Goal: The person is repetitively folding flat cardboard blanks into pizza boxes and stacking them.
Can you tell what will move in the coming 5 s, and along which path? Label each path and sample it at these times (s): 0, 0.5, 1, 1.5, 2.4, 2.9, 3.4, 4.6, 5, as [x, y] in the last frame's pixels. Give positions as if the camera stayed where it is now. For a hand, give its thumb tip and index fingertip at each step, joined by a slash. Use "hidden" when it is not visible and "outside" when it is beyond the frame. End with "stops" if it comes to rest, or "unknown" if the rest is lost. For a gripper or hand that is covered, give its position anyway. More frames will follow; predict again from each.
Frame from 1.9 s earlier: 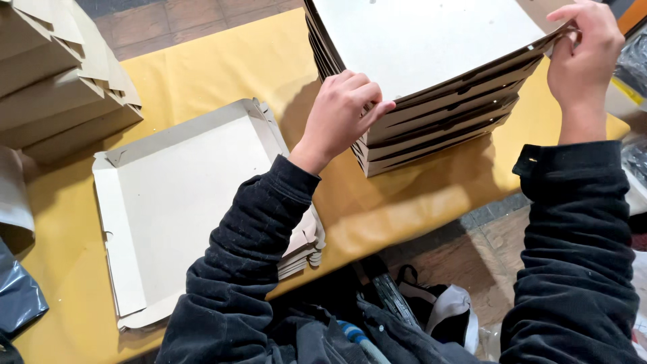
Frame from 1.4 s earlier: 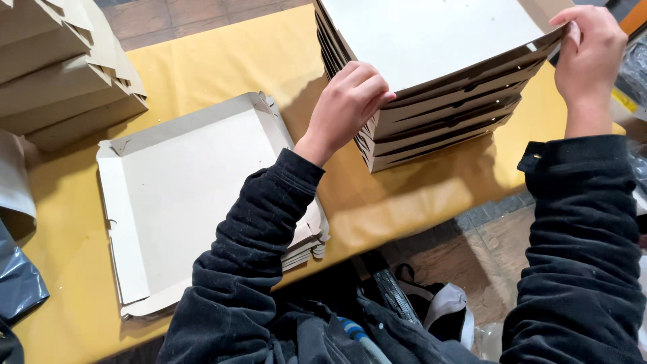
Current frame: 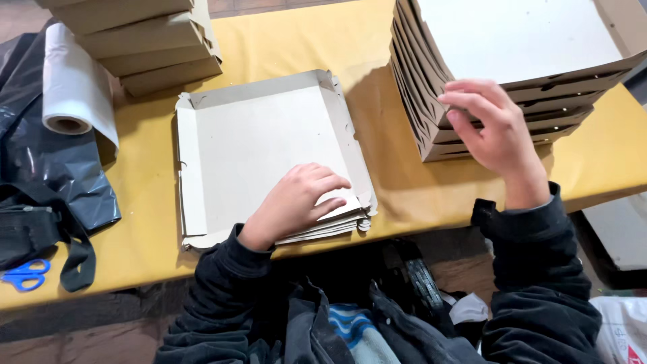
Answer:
cardboard pizza box tray: [271, 154] [263, 160] [261, 157] [264, 154] [261, 157] [259, 159] [258, 159] [253, 157] [265, 153]
left hand: [346, 203]/[347, 192] [282, 238]/[284, 215] [273, 217]/[275, 218] [270, 213]/[272, 214] [278, 220]/[280, 220] [271, 220]/[272, 220] [274, 221]/[274, 222] [240, 253]/[243, 252] [283, 246]/[288, 243]
right hand: [451, 111]/[441, 98] [368, 184]/[361, 181] [370, 200]/[366, 193] [369, 186]/[365, 183] [356, 188]/[362, 181] [352, 189]/[359, 184] [354, 188]/[361, 181] [355, 183]/[364, 169] [334, 200]/[337, 180]

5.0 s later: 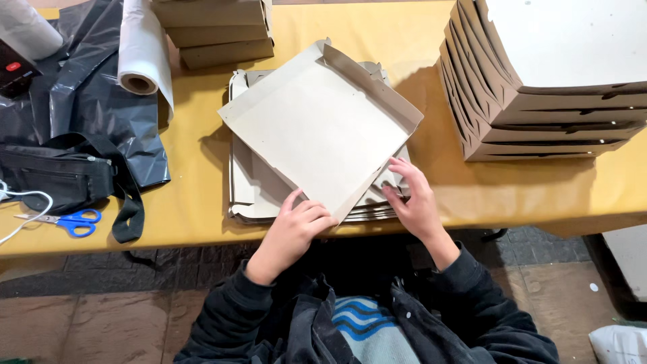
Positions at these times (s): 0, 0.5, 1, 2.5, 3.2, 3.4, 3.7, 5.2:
cardboard pizza box tray: [323, 131] [339, 125] [342, 123] [334, 128] [334, 137] [339, 136] [337, 139] [345, 133]
left hand: [329, 225]/[332, 223] [351, 218]/[348, 209] [349, 201]/[354, 196] [302, 193]/[313, 185] [289, 210]/[295, 209] [312, 221]/[309, 217] [332, 231]/[332, 231] [326, 200]/[330, 192]
right hand: [382, 187]/[388, 167] [362, 223]/[357, 220] [361, 214]/[352, 210] [358, 220]/[361, 208] [426, 187]/[421, 175] [430, 173]/[431, 159] [420, 171]/[421, 152] [348, 221]/[343, 215]

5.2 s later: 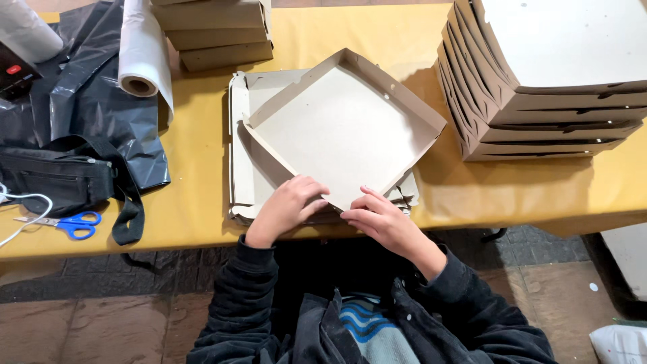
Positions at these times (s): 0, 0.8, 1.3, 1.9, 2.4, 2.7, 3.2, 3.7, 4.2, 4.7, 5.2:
cardboard pizza box tray: [344, 133] [341, 140] [336, 139] [345, 144] [342, 137] [342, 134] [341, 130] [326, 129] [349, 111] [479, 65] [585, 37]
left hand: [326, 200]/[330, 192] [313, 203]/[310, 199] [266, 200]/[268, 201] [326, 239]/[330, 233] [339, 220]/[341, 210] [337, 223]/[339, 216] [343, 221]/[332, 210] [315, 215]/[306, 212] [327, 209]/[323, 209] [407, 159]/[401, 162] [499, 95]/[492, 97]
right hand: [348, 221]/[343, 215] [349, 239]/[350, 218] [398, 201]/[396, 196] [398, 188]/[396, 183] [346, 234]/[342, 227] [347, 224]/[339, 222] [341, 214]/[337, 207] [407, 165]/[411, 151] [445, 147]/[459, 143] [574, 124]/[590, 126] outside

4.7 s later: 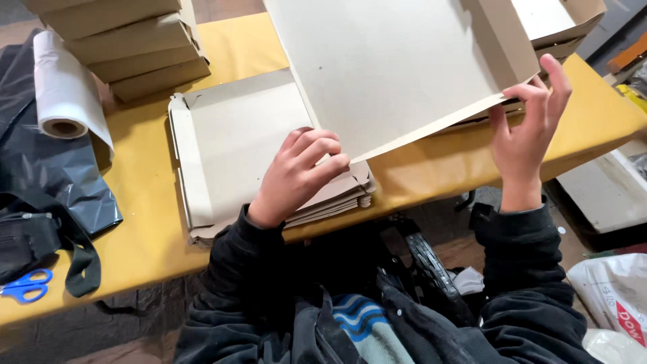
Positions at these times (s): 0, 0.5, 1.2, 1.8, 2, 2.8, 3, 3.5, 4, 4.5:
cardboard pizza box tray: [394, 56] [487, 13] outside outside outside outside stops
left hand: [346, 157]/[341, 161] [422, 80]/[415, 83] [444, 64]/[445, 54] [435, 57]/[449, 27] [433, 55]/[443, 36] [399, 97]/[406, 67] [372, 130]/[377, 107] [311, 208]/[312, 188] [280, 220]/[280, 206] [272, 205]/[273, 204]
right hand: [491, 95]/[506, 94] [582, 44]/[591, 41] [594, 27]/[604, 20] [588, 11]/outside [600, 1]/outside [516, 59]/[531, 37] [465, 76]/[468, 64] [382, 125]/[378, 111] [362, 166]/[356, 156] [364, 168]/[360, 159]

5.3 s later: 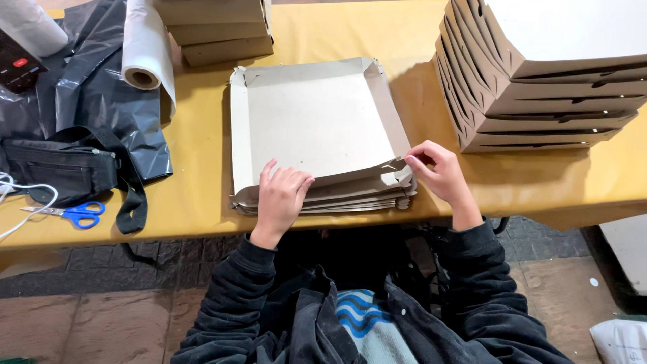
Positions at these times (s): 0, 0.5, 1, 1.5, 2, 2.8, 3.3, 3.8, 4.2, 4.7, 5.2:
cardboard pizza box tray: [315, 126] [314, 127] [323, 127] [329, 131] [323, 129] stops
left hand: [314, 180]/[309, 181] [320, 183]/[315, 184] [280, 198]/[280, 192] [294, 213]/[296, 211] [333, 221]/[335, 217] [347, 212]/[339, 200] [343, 215]/[338, 201] [334, 194]/[340, 180] [332, 192]/[341, 186] [332, 191]/[334, 184] [293, 177]/[293, 179]
right hand: [407, 158]/[406, 157] [394, 167]/[397, 165] [410, 161]/[412, 158] [424, 147]/[428, 136] [395, 162]/[401, 132] [349, 214]/[337, 211] [349, 217]/[348, 213] [346, 214]/[348, 207] [340, 208]/[336, 202] [335, 216]/[337, 199] [371, 202]/[371, 195]

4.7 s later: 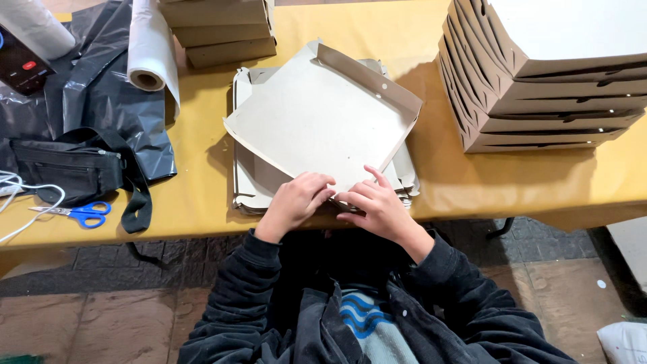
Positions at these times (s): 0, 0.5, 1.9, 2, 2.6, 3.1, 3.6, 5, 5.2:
cardboard pizza box tray: [326, 123] [325, 126] [345, 129] [345, 129] [346, 127] [346, 127] [344, 134] [350, 138] [352, 138]
left hand: [333, 189]/[334, 183] [293, 176]/[294, 178] [346, 218]/[348, 213] [345, 219]/[349, 208] [336, 212]/[347, 191] [335, 215]/[351, 191] [306, 193]/[315, 183] [326, 219]/[334, 218] [329, 216]/[328, 210]
right hand: [336, 214]/[338, 198] [372, 201]/[372, 194] [361, 212]/[360, 198] [352, 220]/[356, 212] [342, 217]/[339, 208] [340, 213]/[339, 205] [348, 220]/[351, 207] [348, 232]/[344, 225] [338, 230]/[334, 226]

